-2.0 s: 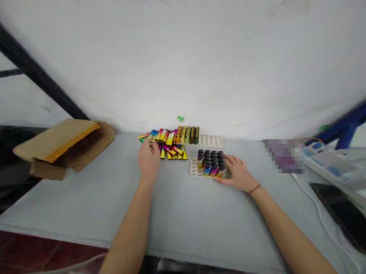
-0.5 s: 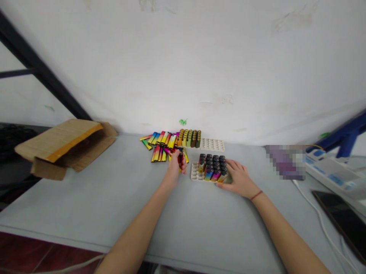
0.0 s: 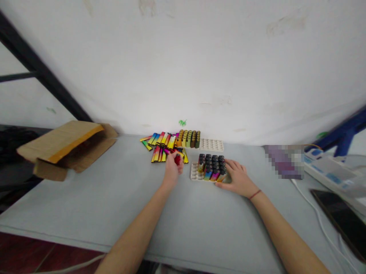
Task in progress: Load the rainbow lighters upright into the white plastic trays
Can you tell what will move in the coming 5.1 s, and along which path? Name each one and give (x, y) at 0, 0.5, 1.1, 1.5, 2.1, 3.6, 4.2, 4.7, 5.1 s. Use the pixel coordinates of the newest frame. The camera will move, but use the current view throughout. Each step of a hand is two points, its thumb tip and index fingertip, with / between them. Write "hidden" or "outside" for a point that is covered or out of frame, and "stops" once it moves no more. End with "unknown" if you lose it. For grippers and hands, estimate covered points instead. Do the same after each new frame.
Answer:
red-yellow rainbow lighter: (177, 159) (176, 158) (174, 159) (192, 159) (198, 168) (201, 168) stops
red-yellow rainbow lighter: (155, 155) (155, 155) (155, 155) (155, 155) (155, 155) (156, 152) (167, 149) (172, 157) (171, 158)
left hand: (175, 148)/(178, 163) (173, 149)/(178, 162) (170, 148)/(176, 161) (195, 160)/(196, 157) (199, 171)/(202, 167) (157, 151)/(156, 152) (164, 141)/(170, 147) (168, 145)/(175, 158) (167, 148)/(172, 160)

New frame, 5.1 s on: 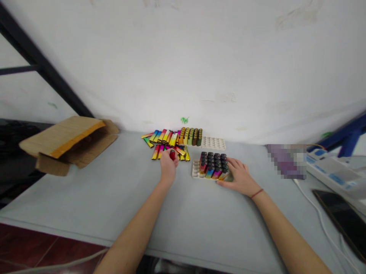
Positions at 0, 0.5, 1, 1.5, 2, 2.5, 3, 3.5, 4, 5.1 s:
red-yellow rainbow lighter: (172, 155) (173, 156) (182, 155) (198, 165) (201, 170) stops
red-yellow rainbow lighter: (156, 152) (156, 152) (156, 152) (156, 152) (156, 152) (156, 152) (156, 150) (148, 148) hidden hidden
left hand: (168, 146)/(173, 158) (170, 148)/(174, 158) (180, 146)/(184, 151) (198, 167)/(200, 163) (203, 172)/(206, 169) (203, 170)/(203, 169) (155, 151)/(153, 151) (152, 150)/(149, 147) unknown

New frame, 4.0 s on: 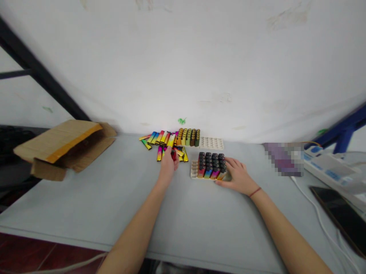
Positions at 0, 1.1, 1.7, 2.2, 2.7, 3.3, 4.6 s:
red-yellow rainbow lighter: hidden hidden (172, 157) (189, 156) (194, 158) stops
purple-yellow rainbow lighter: (164, 154) (164, 154) (164, 154) (164, 154) (164, 154) hidden (160, 147)

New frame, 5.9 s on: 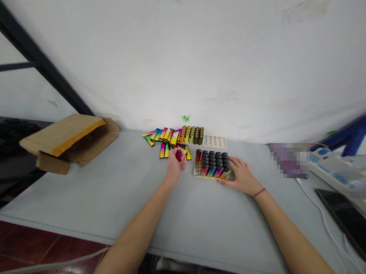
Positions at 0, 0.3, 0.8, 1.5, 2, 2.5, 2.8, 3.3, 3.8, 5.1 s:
purple-yellow rainbow lighter: (178, 155) (179, 156) (180, 156) (189, 151) (195, 157) (197, 157) stops
purple-yellow rainbow lighter: (162, 151) (162, 151) (162, 151) (162, 151) (162, 151) (162, 151) (162, 151) (161, 150) (160, 149) (171, 152)
left hand: (176, 146)/(180, 158) (176, 146)/(181, 159) (176, 146)/(180, 159) (193, 151)/(190, 150) (197, 159)/(197, 155) (198, 160)/(198, 153) (198, 160)/(199, 157) (172, 147)/(174, 145) (160, 150)/(157, 147) (168, 144)/(174, 153)

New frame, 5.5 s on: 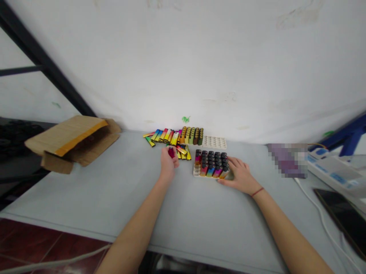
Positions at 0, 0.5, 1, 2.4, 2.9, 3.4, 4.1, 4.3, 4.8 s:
purple-yellow rainbow lighter: (171, 153) (173, 154) (177, 155) (198, 161) stops
red-yellow rainbow lighter: hidden hidden hidden hidden (178, 152) (178, 150) (178, 149) (182, 144) (180, 146)
left hand: (168, 143)/(174, 152) (171, 145)/(180, 153) (173, 144)/(181, 151) (196, 161)/(199, 158) (169, 146)/(170, 148) (184, 152)/(182, 153) (177, 151)/(179, 149) (182, 145)/(185, 149) (187, 143)/(186, 147)

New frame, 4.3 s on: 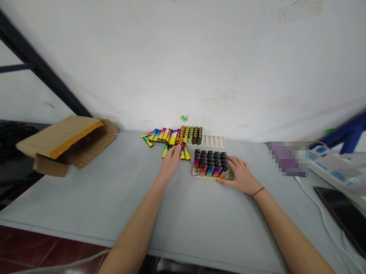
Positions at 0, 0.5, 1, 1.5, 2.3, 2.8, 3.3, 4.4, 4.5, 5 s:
red-yellow rainbow lighter: (181, 144) (178, 146) (179, 155) (176, 154) (178, 156) (190, 155) (193, 163) (195, 165) stops
left hand: (180, 145)/(183, 149) (185, 143)/(184, 146) (175, 141)/(181, 158) (171, 149)/(176, 159) (174, 146)/(178, 161) (196, 157)/(195, 155) (198, 168)/(199, 164) (201, 168)/(199, 164) (198, 164)/(197, 161) (165, 149)/(162, 150)

